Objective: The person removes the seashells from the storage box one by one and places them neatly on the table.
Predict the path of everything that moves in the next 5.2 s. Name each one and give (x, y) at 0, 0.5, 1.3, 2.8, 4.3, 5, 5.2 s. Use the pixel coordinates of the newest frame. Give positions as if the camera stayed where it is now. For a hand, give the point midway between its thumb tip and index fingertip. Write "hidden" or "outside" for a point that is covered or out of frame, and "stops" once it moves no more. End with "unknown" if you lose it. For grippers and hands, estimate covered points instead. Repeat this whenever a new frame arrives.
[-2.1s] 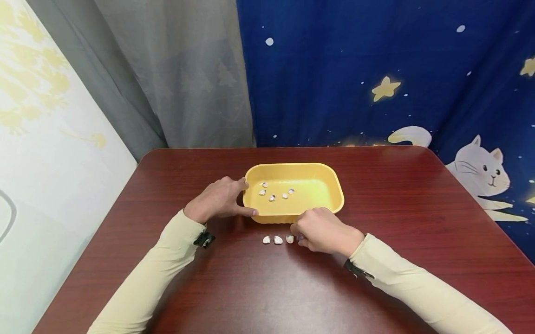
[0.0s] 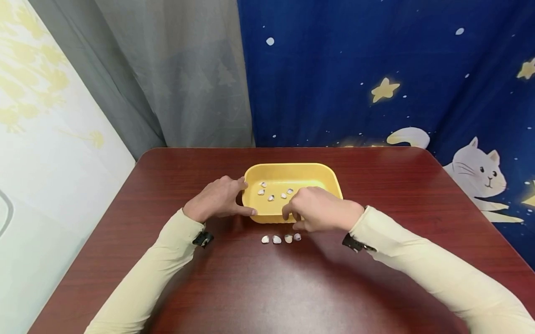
small white seashell: (263, 184) (263, 184) (263, 184) (264, 184) (265, 215) (264, 246) (264, 248)
right hand: (287, 225) (275, 190) (256, 183) (262, 187) (261, 221) (258, 249) (258, 251)

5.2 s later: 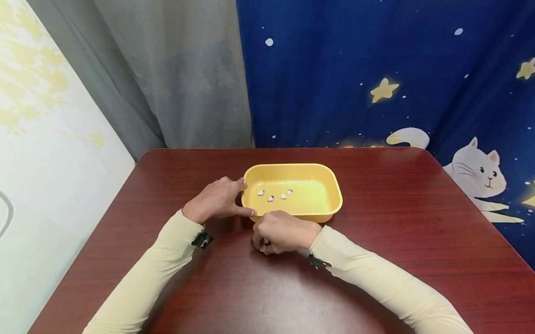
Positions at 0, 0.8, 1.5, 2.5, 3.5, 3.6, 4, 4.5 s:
right hand: (258, 252) (258, 252) (264, 226) (279, 188) (288, 192) (287, 192) (285, 190) (283, 184)

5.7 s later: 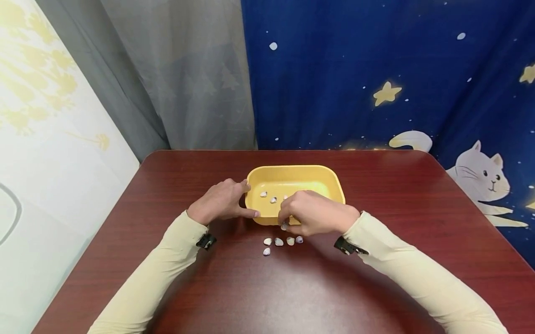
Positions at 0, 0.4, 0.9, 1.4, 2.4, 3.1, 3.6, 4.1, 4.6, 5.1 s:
small white seashell: (284, 226) (279, 247) (278, 251) stops
right hand: (280, 228) (274, 248) (276, 255) (275, 255) (269, 255) (270, 254) (270, 252) (276, 234) (271, 202) (275, 190)

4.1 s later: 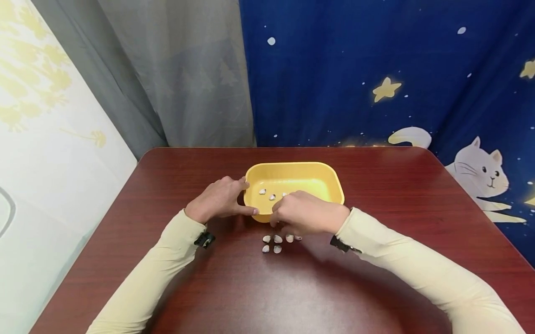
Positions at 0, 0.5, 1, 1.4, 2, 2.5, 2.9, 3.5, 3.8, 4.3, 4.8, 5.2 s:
small white seashell: (262, 191) (262, 191) (262, 191) (262, 191) (261, 191) (260, 186) (261, 183) (267, 192) (271, 199) (277, 208) (281, 219) (286, 233)
right hand: (275, 231) (270, 200) (273, 187) (259, 192) (258, 192) (259, 189) (257, 186) (264, 195) (268, 201) (274, 210) (277, 224) (284, 236)

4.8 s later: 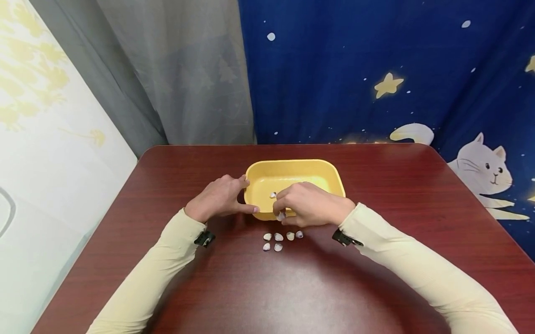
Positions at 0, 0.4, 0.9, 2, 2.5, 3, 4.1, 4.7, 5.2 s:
small white seashell: (281, 217) (286, 231) (291, 245) stops
white seashell with dark spot: (273, 195) (273, 195) (273, 195) (273, 195) (273, 195) (273, 195) (272, 193) (275, 185) (289, 189)
right hand: (277, 222) (284, 234) (286, 247) (285, 250) (282, 217) (273, 194) (270, 195) (274, 189) (286, 191)

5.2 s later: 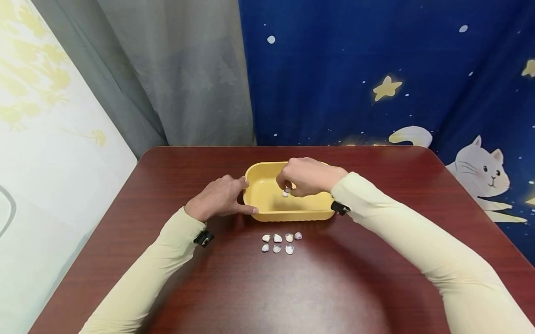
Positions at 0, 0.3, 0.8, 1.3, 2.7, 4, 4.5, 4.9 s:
white seashell with dark spot: (288, 190) (293, 196) (298, 216) (298, 237) (298, 246) stops
right hand: (285, 192) (289, 197) (293, 219) (296, 240) (291, 245) (280, 193) stops

